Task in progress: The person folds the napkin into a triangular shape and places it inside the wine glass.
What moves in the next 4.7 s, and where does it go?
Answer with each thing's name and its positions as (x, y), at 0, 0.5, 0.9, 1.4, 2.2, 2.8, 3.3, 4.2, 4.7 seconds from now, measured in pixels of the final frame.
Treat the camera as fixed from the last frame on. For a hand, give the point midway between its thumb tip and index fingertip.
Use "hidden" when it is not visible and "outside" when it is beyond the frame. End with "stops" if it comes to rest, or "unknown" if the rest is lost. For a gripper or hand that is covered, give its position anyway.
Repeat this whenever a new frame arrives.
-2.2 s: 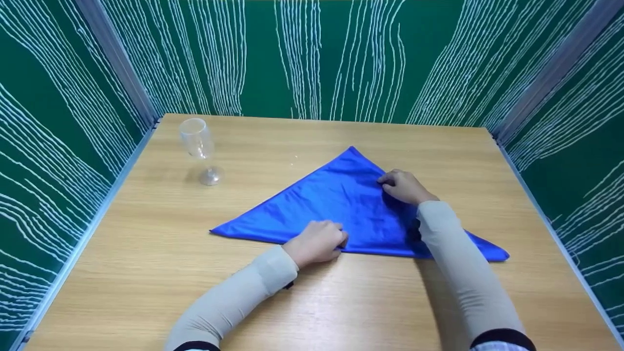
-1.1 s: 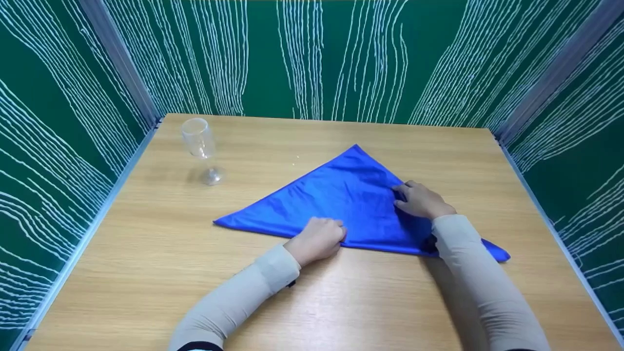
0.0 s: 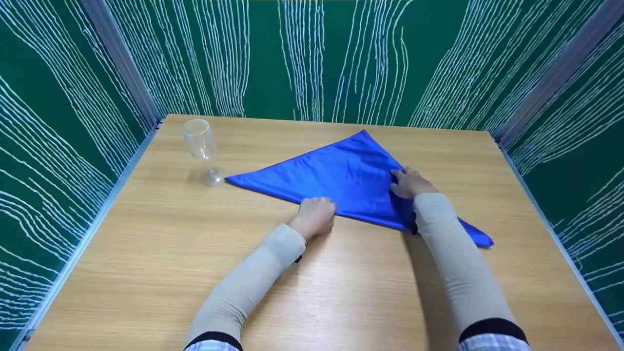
left hand: (342, 212) (339, 208) (334, 201) (332, 192) (326, 183) (330, 187) (373, 221) (367, 216) (356, 204)
right hand: (404, 176) (404, 176) (404, 179) (407, 181) (409, 185) (409, 188) (408, 187) (404, 194) (397, 201)

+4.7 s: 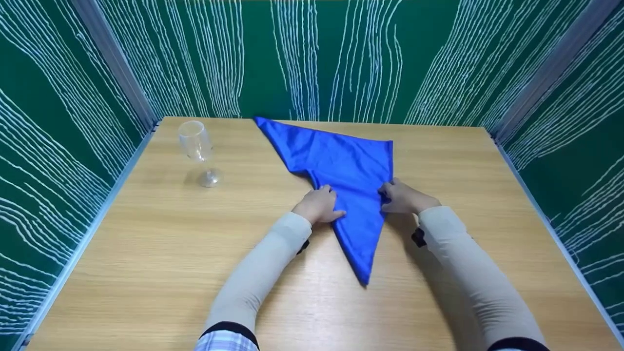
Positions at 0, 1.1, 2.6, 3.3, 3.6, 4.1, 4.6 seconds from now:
blue satin napkin: (344, 175) (340, 176) (341, 182) (339, 187) stops
left hand: (353, 202) (347, 203) (338, 201) (330, 202) (330, 203) (329, 202) (325, 195)
right hand: (394, 198) (392, 171) (402, 188) (405, 199) (400, 197) (401, 185) (402, 191)

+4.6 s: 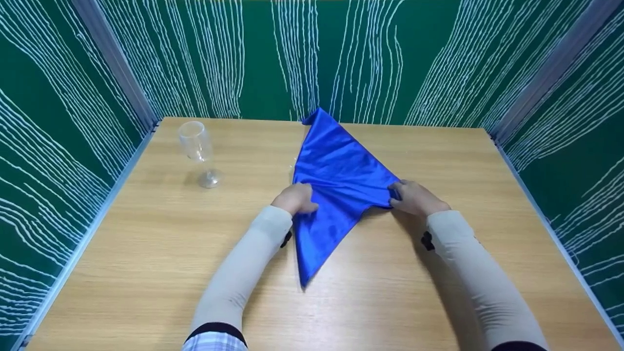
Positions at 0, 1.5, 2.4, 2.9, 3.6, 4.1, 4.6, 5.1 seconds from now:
right hand: (402, 192) (400, 210) (399, 213) (396, 221) (395, 217) (403, 184) (405, 188) (406, 195)

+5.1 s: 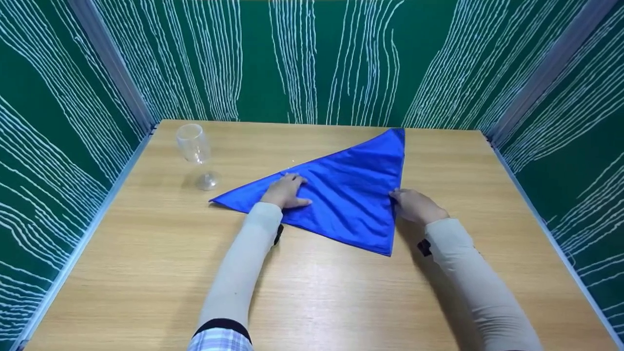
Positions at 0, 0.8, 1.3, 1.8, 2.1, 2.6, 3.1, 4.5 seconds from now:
right hand: (404, 196) (403, 199) (406, 209) (402, 215) (399, 216) (395, 218) stops

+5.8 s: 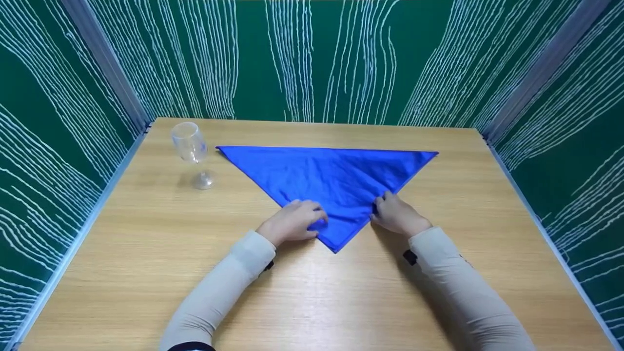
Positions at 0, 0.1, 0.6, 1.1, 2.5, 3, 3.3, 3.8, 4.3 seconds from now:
left hand: (335, 227) (336, 231) (332, 238) (333, 236) (342, 237) stops
right hand: (389, 209) (389, 209) (390, 211) (370, 221) (352, 237) stops

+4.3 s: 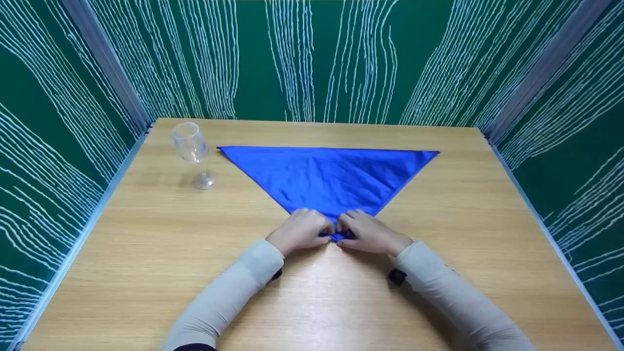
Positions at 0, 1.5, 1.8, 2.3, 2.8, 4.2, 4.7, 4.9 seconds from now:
left hand: (344, 235) (336, 225) (338, 223) (340, 226) (340, 231) (338, 221) stops
right hand: (352, 236) (350, 224) (353, 222) (354, 222) (353, 226) (356, 221) stops

